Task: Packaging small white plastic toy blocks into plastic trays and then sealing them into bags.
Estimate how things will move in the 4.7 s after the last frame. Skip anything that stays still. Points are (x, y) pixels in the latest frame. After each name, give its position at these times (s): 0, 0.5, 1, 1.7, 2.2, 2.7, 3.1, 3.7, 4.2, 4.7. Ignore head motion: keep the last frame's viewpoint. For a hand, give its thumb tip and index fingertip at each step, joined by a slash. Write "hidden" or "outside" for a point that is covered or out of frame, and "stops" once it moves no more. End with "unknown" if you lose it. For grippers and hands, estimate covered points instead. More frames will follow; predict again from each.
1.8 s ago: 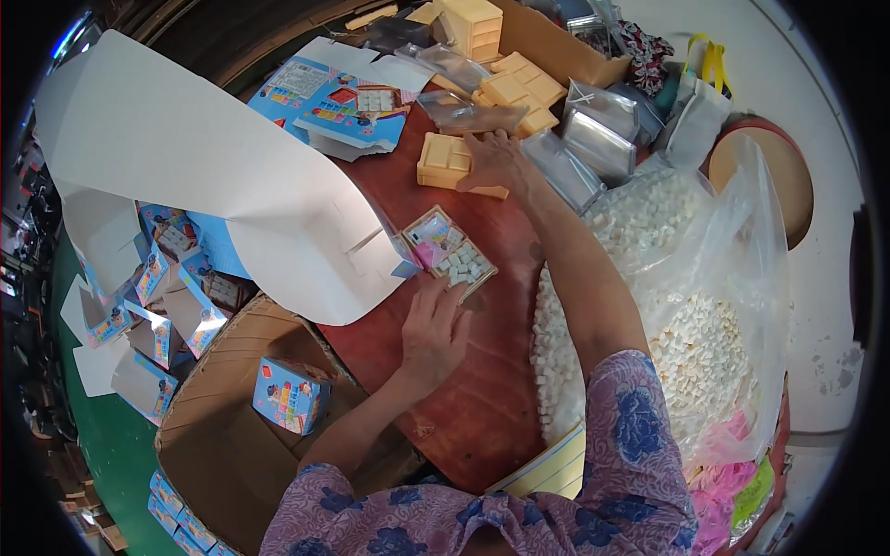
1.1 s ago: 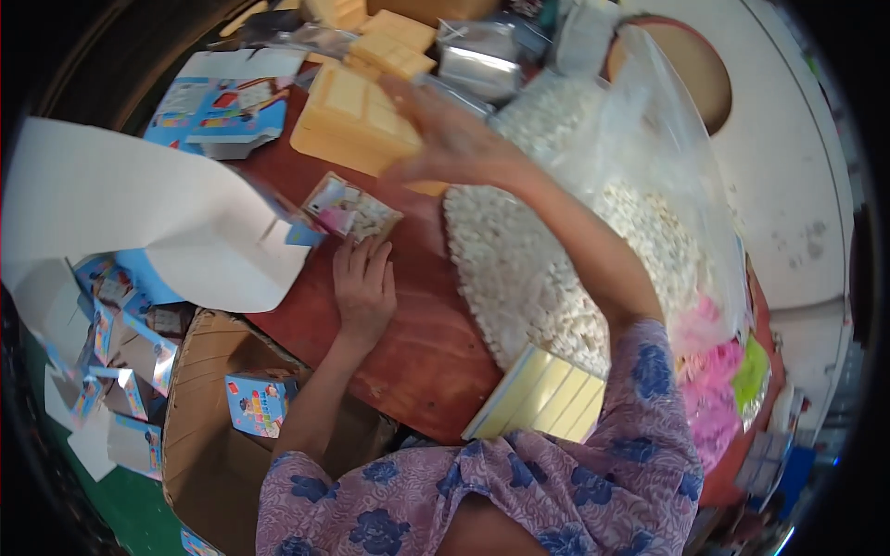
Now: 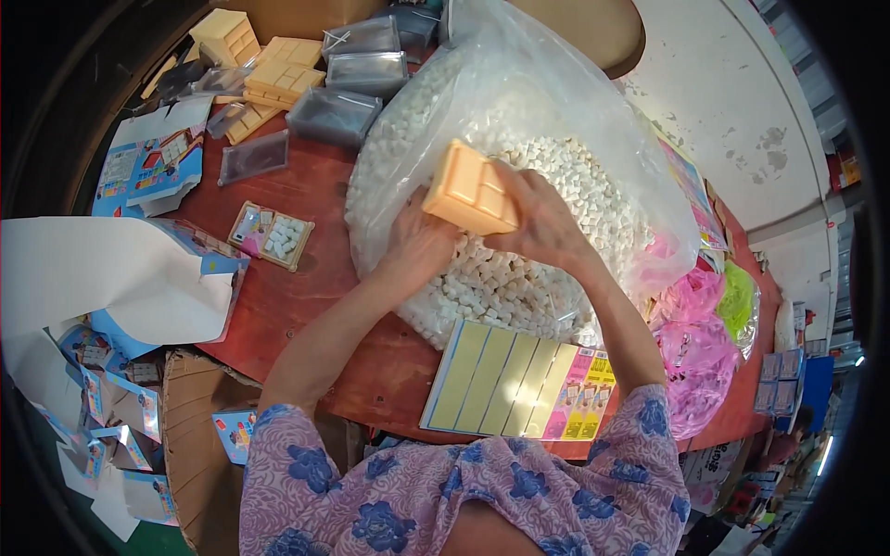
stack of beige plastic trays: (473, 190) (431, 175) (463, 166) (412, 205) (427, 196) (435, 229) (427, 220) stops
beige compartment tray: hidden hidden hidden hidden hidden (453, 176) (491, 218) (479, 189) (488, 195) (486, 190)
left hand: (453, 225)/(459, 205) (447, 245)/(445, 229) (459, 248)/(456, 212) (418, 208)/(422, 182) (424, 236)/(422, 196) (439, 243)/(425, 208) (503, 230)/(498, 219) (493, 193)/(478, 182) (491, 183)/(492, 174) (489, 179)/(494, 175)
right hand: (502, 242)/(502, 166) (457, 224)/(450, 159) (482, 204)/(462, 159) (429, 262)/(436, 259) (450, 246)/(451, 243) (487, 233)/(494, 231) (521, 262)/(523, 242) (516, 207)/(517, 177) (544, 201)/(541, 184) (552, 264)/(553, 254)

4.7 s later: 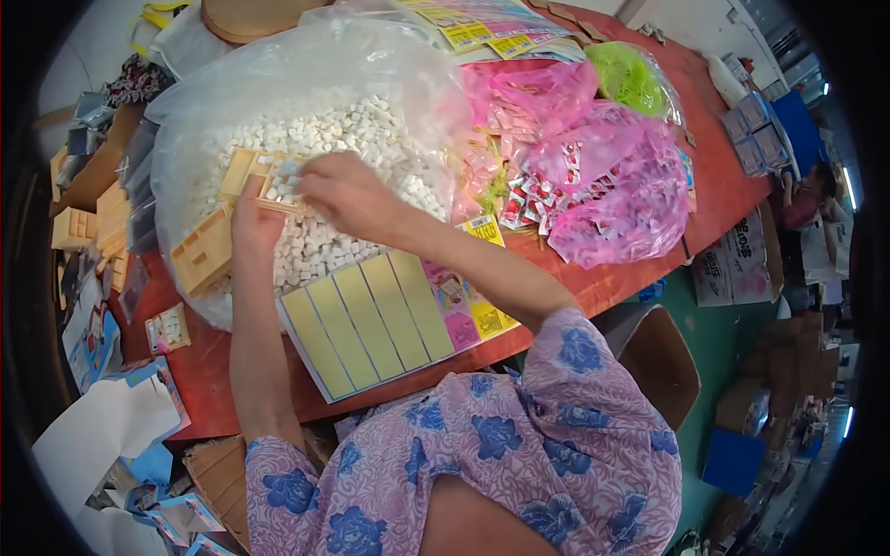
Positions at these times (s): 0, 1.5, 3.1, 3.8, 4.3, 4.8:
beige compartment tray: (267, 181) (278, 186) (313, 199) (318, 206) (301, 212) (325, 244)
small red and white sachet: hidden hidden hidden hidden (281, 182) (305, 212)
left hand: (257, 173)/(267, 164) (254, 178)/(271, 171) (291, 187)/(304, 173) (300, 194)/(311, 177) (282, 205)/(292, 189) (302, 237)/(309, 218)
right hand: (318, 199)/(312, 192) (519, 189)/(528, 185) (350, 168)/(356, 158) (298, 179)/(284, 157) (356, 124)/(347, 119) (314, 152)/(303, 150)

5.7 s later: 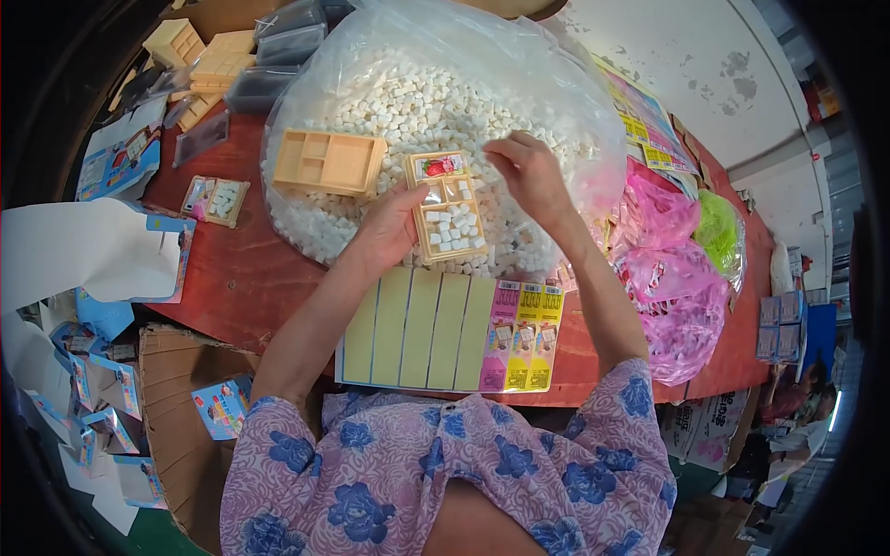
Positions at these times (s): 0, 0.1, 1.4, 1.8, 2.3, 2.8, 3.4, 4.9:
beige compartment tray: (446, 206) (438, 206) (432, 220) (436, 221) (443, 222) (441, 220) (448, 223) (441, 261)
small red and white sachet: (439, 165) (429, 166) (429, 182) (436, 181) (441, 184) (435, 181) (439, 183) (439, 223)
clear plastic tray lid: hidden hidden hidden hidden hidden (533, 119) (448, 218) (441, 261)
left hand: (430, 187)/(441, 175) (420, 190)/(430, 177) (415, 202)/(429, 190) (422, 201)/(435, 189) (432, 204)/(444, 192) (427, 197)/(442, 187) (428, 199)/(456, 195) (435, 248)/(444, 234)
right hand: (494, 164)/(495, 160) (517, 205)/(516, 202) (516, 156)/(515, 159) (517, 155)/(514, 158) (530, 138)/(534, 136) (544, 124)/(547, 124) (488, 203)/(486, 212) (507, 327)/(497, 304)

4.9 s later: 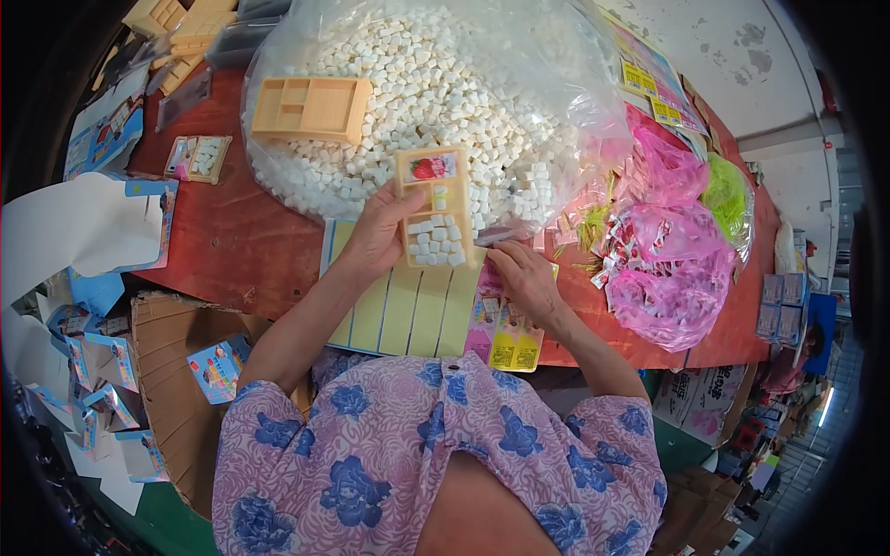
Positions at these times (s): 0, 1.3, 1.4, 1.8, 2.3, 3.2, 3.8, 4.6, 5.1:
beige compartment tray: (434, 207) (443, 210) (443, 207) (444, 213) (465, 208) (468, 207) (508, 172) (497, 171) (479, 187)
yellow sticker sheet: (435, 299) (447, 301) (455, 301) (480, 289) (452, 296) stops
pink label sticker: (485, 313) (507, 319) (519, 325) (642, 322) (509, 199) (458, 196) (494, 147) (495, 160) (473, 175)
small red and white sachet: (431, 167) (443, 173) (441, 169) (443, 175) (464, 163) (474, 165) (531, 140) (512, 139) (488, 142)
clear plastic tray lid: (434, 207) (443, 210) (442, 207) (443, 212) (464, 206) (470, 205) (508, 172) (495, 169) (479, 181)
left hand: (427, 193)/(437, 179) (444, 195)/(450, 185) (443, 195)/(449, 185) (444, 197)/(448, 184) (461, 191)/(466, 176) (474, 195)/(472, 190) (450, 142)/(442, 120) (488, 163)/(486, 168) (484, 174)/(483, 175)
right hand: (504, 280)/(494, 255) (535, 320)/(538, 313) (576, 321)/(575, 319) (682, 316)/(676, 314) (610, 193)/(612, 175) (499, 194)/(510, 171) (529, 165)/(519, 162) (514, 169)/(508, 154) (507, 172)/(504, 156)

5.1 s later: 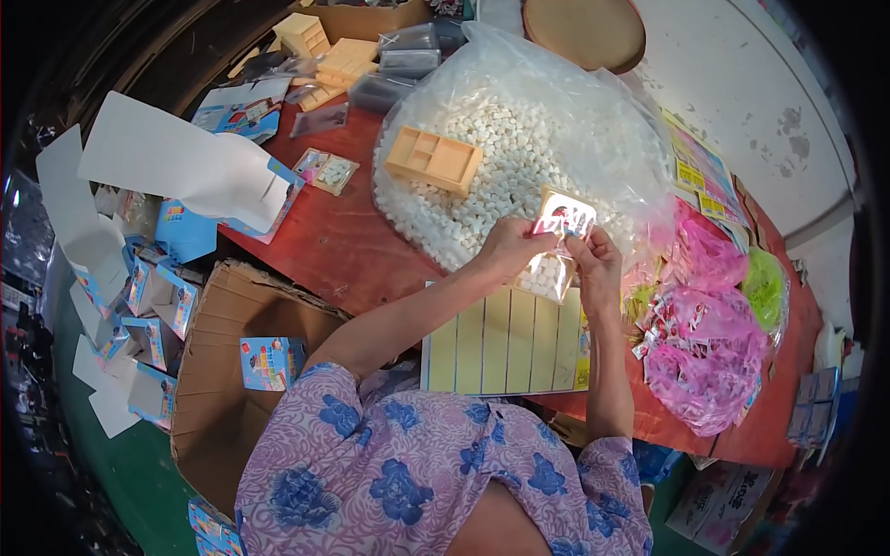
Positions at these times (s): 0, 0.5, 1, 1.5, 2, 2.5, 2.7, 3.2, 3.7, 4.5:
beige compartment tray: (555, 246) (386, 107) (333, 138) stops
pink label sticker: (551, 242) (373, 81) (338, 116) (314, 145) stops
clear plastic tray lid: (555, 246) (386, 107) hidden hidden hidden hidden hidden hidden hidden hidden
left hand: (559, 240)/(558, 243) (378, 106)/(376, 104) (325, 124)/(302, 120) (487, 372)/(507, 347) (479, 365)/(495, 347) (475, 358)/(494, 336) (480, 352)/(494, 336) (492, 283)/(498, 273) (487, 254)/(492, 248) (477, 229)/(484, 226)
right hand: (577, 241)/(576, 229) (587, 273)/(578, 258) (572, 303)/(576, 290) (527, 281)/(531, 250) (532, 246)/(528, 219) (573, 221)/(571, 210) (538, 255)/(537, 237) (564, 213)/(563, 186) (535, 209)/(537, 194) (465, 194)/(465, 192)

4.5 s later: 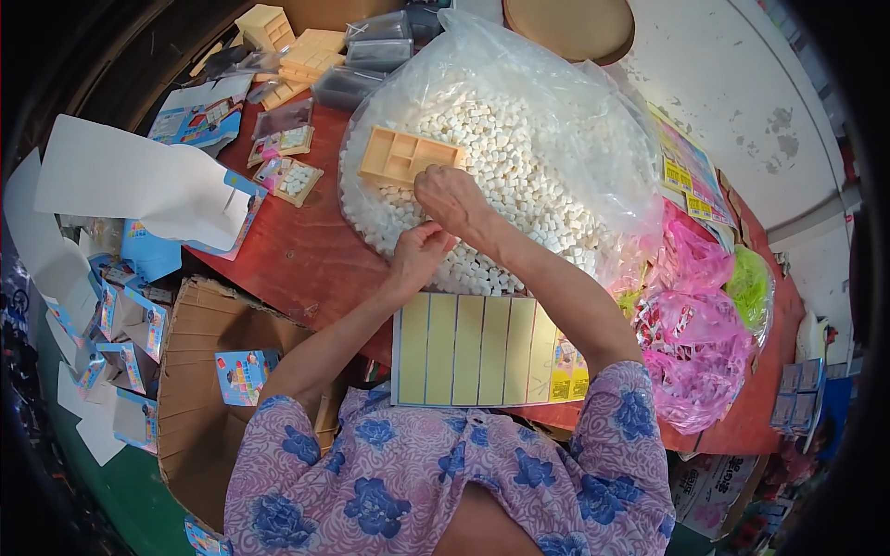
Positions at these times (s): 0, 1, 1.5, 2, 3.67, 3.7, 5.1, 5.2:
beige compartment tray: (413, 154) (479, 144) (465, 135) (490, 142) (503, 156) (503, 155) (486, 163) (486, 164)
left hand: (449, 234)/(456, 230) (497, 166)/(465, 146) (484, 141)/(465, 139) (481, 137)/(487, 131) (500, 151)/(509, 149) (499, 150)/(508, 149) (476, 151)/(486, 151) (477, 153)/(490, 152)
right hand: (435, 196)/(435, 194) (533, 163)/(530, 156) (501, 146)/(499, 147) (532, 144)/(530, 131) (516, 136)/(524, 138) (518, 135)/(525, 137) (626, 278)/(625, 269) (652, 319)/(654, 310)

